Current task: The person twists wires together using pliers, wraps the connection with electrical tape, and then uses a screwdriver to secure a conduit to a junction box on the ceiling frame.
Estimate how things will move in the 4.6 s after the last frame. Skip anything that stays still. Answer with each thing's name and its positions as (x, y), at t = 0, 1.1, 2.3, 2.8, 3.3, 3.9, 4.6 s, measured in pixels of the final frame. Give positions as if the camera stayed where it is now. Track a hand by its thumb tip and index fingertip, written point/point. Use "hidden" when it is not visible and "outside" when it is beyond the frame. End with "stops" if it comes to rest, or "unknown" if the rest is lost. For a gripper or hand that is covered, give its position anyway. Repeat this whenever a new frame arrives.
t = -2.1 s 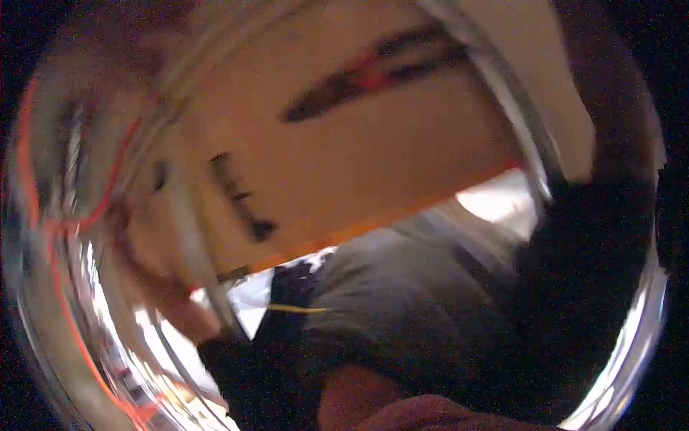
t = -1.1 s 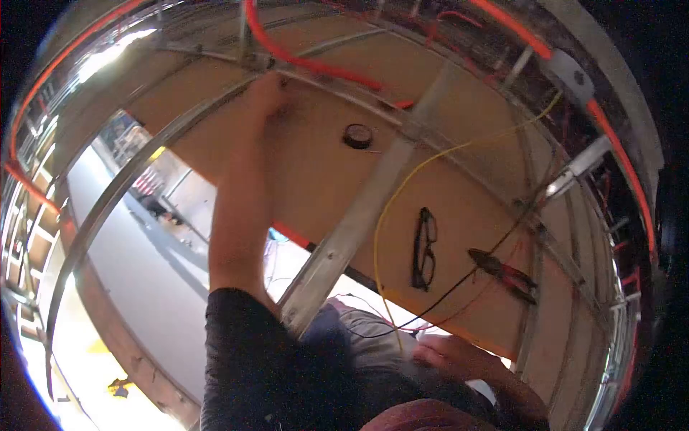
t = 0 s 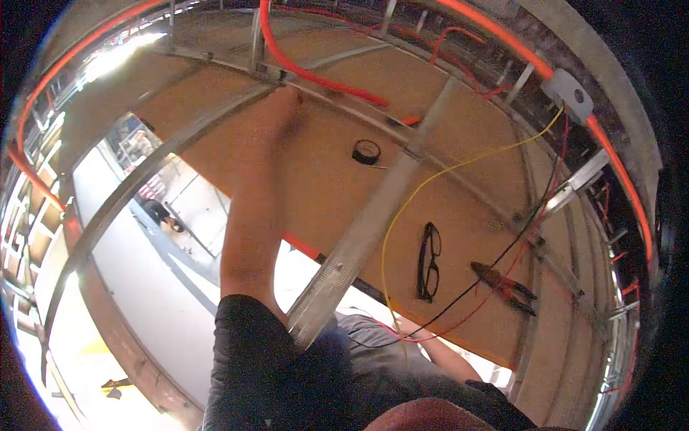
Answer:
blue and white handled screwdriver: hidden (414, 357) (421, 345) (427, 363) (517, 364) (466, 124) (280, 49)
left hand: (295, 102)/(292, 101) (314, 111)/(305, 103) (310, 115)/(304, 111) (306, 113)/(301, 108) (309, 109)/(303, 103) (297, 106)/(292, 102) (272, 55)/(275, 56)
right hand: (389, 330)/(391, 327) (415, 361)/(414, 362) (441, 353)/(440, 351) (429, 382)/(427, 380) (583, 364)/(594, 347) (544, 26)/(526, 46) outside

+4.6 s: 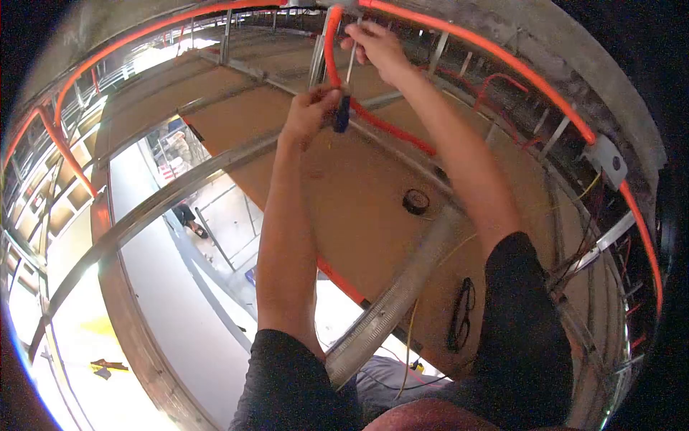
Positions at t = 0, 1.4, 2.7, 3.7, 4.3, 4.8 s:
blue and white handled screwdriver: (347, 86) (325, 63) (324, 64) stops
left hand: (338, 91)/(340, 92) (332, 86)/(316, 80) (322, 77)/(321, 82) (319, 78)/(306, 72) (316, 76)/(306, 71) (316, 74)/(314, 71)
right hand: (351, 29)/(345, 34) (336, 9)/(327, 17) (335, 12)/(328, 13) stops

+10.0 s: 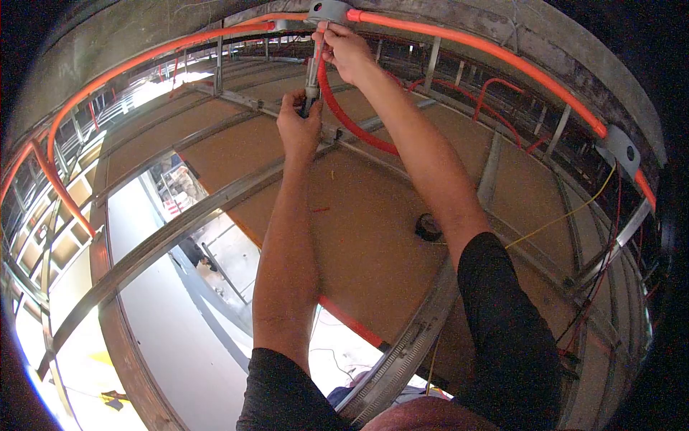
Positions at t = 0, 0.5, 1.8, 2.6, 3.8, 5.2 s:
right hand: (325, 30)/(318, 26) (325, 31)/(318, 26) (327, 31)/(318, 27) (327, 25)/(320, 28) (325, 26)/(319, 27) (313, 43)/(314, 41)

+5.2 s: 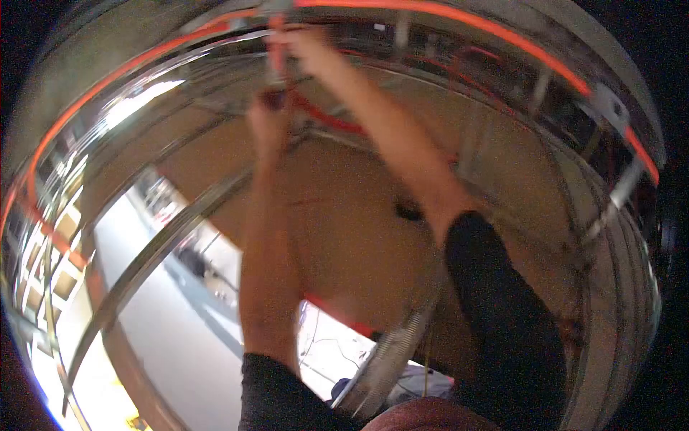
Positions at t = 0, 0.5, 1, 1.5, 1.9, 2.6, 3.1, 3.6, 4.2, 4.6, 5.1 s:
left hand: (290, 92)/(274, 90) (287, 89)/(290, 95) (293, 88)/(293, 95) (294, 92)/(285, 91) (287, 88)/(276, 89) (291, 87)/(283, 93) (291, 86)/(283, 91) (288, 88)/(284, 92) (291, 88)/(279, 88) stops

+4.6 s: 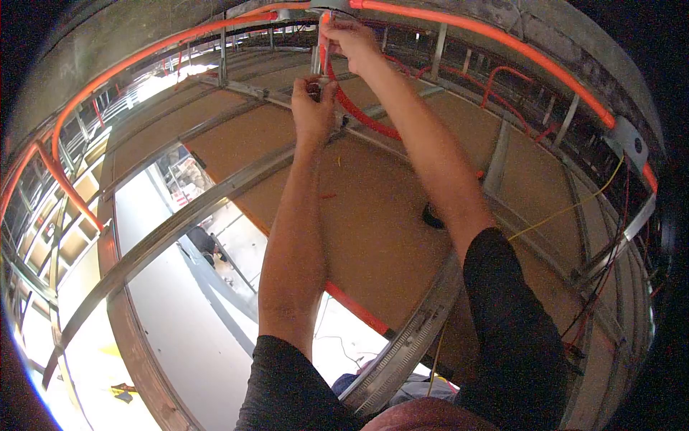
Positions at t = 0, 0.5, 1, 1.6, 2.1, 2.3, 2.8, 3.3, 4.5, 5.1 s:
blue and white handled screwdriver: (325, 72) (323, 72) (338, 86) (336, 87) (330, 86) (327, 85) (323, 88) (326, 88) (326, 88) (333, 86)
left hand: (335, 84)/(319, 80) (335, 85)/(317, 81) (348, 94)/(337, 94) (343, 95)/(331, 94) (340, 96)/(326, 94) (338, 96)/(323, 94) (334, 99)/(318, 96) (336, 99)/(322, 97) (341, 93)/(325, 91) (344, 94)/(326, 94)
right hand: (322, 28)/(324, 26) (323, 22)/(322, 24) (339, 39)/(332, 39) (337, 16)/(330, 18) (336, 8)/(327, 12) (335, 12)/(326, 18) (337, 10)/(331, 21) (337, 8)/(330, 19) (335, 9)/(337, 22) (337, 28)/(332, 36)

